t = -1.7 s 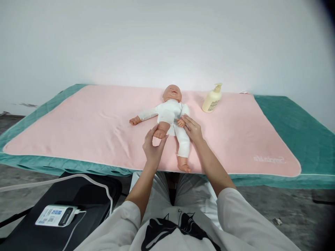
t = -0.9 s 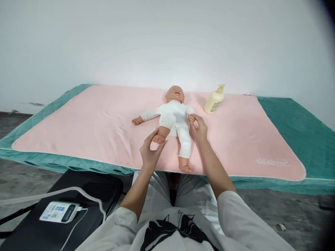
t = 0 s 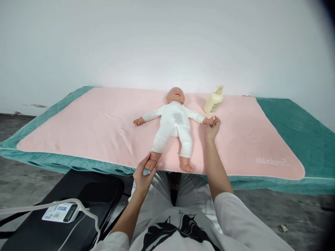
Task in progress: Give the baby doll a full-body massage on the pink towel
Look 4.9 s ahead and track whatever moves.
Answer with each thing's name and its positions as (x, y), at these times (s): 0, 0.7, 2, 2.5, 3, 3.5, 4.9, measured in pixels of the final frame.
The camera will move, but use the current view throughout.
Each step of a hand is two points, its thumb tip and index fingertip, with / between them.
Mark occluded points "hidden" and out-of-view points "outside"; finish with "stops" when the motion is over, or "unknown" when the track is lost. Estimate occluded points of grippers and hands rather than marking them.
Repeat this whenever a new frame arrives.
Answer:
left hand: (155, 164)/(149, 155) (153, 167)/(147, 159) (165, 137)/(157, 127) (164, 148)/(156, 137) (159, 163)/(152, 154) (158, 167)/(152, 158) (168, 139)/(159, 128)
right hand: (208, 121)/(215, 116) (208, 121)/(215, 115) (186, 124)/(182, 118) (192, 121)/(192, 114) (203, 121)/(210, 112) (203, 125)/(209, 120) (187, 126)/(182, 120)

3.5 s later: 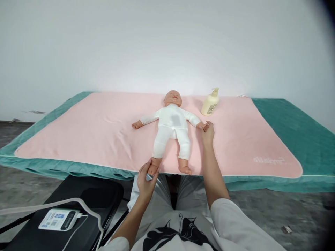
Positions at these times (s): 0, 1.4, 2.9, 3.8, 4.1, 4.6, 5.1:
left hand: (157, 169)/(151, 160) (166, 141)/(156, 131) (158, 171)/(152, 163) (163, 159)/(153, 149) (167, 147)/(158, 137) (170, 139)/(161, 130) (164, 157)/(156, 148)
right hand: (200, 127)/(206, 121) (185, 127)/(180, 122) (202, 125)/(209, 120) (191, 124)/(193, 118) (185, 128)/(184, 122) (184, 128)/(181, 123) (190, 126)/(193, 119)

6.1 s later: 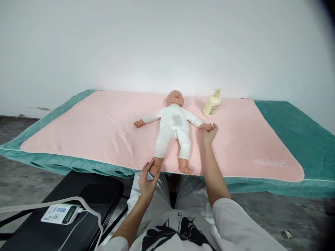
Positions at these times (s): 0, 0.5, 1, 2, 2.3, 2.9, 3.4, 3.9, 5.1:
left hand: (158, 169)/(153, 162) (159, 168)/(152, 159) (165, 156)/(156, 146) (167, 151)/(158, 141) (165, 159)/(158, 151) (158, 169)/(152, 161) (158, 170)/(151, 162) (162, 157)/(152, 147) (166, 153)/(157, 142)
right hand: (204, 125)/(213, 123) (202, 123)/(205, 121) (190, 126)/(191, 119) (192, 126)/(193, 119) (193, 124)/(197, 118) (199, 127)/(206, 121) (200, 127)/(207, 123) (194, 126)/(195, 119) (198, 125)/(205, 119)

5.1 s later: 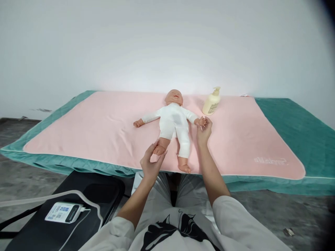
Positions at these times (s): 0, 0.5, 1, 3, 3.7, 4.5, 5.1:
left hand: (165, 152)/(156, 142) (162, 167)/(155, 158) (161, 173)/(153, 161) unknown
right hand: (197, 124)/(204, 117) (204, 124)/(211, 122) (209, 133)/(218, 129) (193, 162)/(199, 157) (185, 135)/(193, 128) (189, 141)/(198, 133) (187, 165)/(194, 154)

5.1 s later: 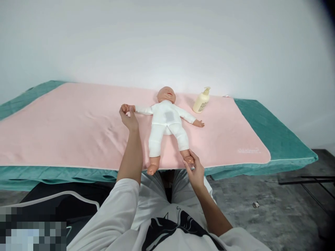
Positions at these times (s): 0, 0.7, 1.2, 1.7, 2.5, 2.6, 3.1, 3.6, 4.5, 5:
left hand: (131, 108)/(124, 106) (131, 109)/(113, 107) (150, 109)/(142, 100) (162, 117)/(161, 111) (146, 108)/(140, 102) (140, 107)/(132, 101) (125, 111)/(119, 111) (127, 112)/(117, 111) (149, 109)/(144, 104) (161, 116)/(159, 111)
right hand: (185, 162)/(190, 151) (185, 163)/(188, 153) (189, 147)/(195, 137) (183, 131)/(187, 122) (186, 145)/(189, 136) (187, 149)/(190, 139) (186, 159)/(188, 150) (184, 163)/(186, 153) (187, 150)/(190, 141) (183, 132)/(187, 123)

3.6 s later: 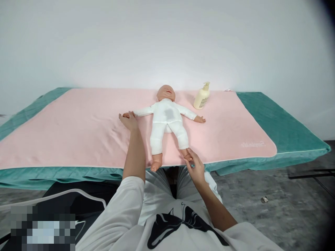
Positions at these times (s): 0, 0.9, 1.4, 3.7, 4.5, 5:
left hand: (128, 112)/(119, 112) (149, 108)/(143, 104) (161, 114)/(159, 109) unknown
right hand: (186, 159)/(188, 149) (188, 147)/(191, 137) (184, 129)/(187, 120) (187, 157)/(188, 147) (185, 131)/(188, 122) (181, 125)/(184, 116)

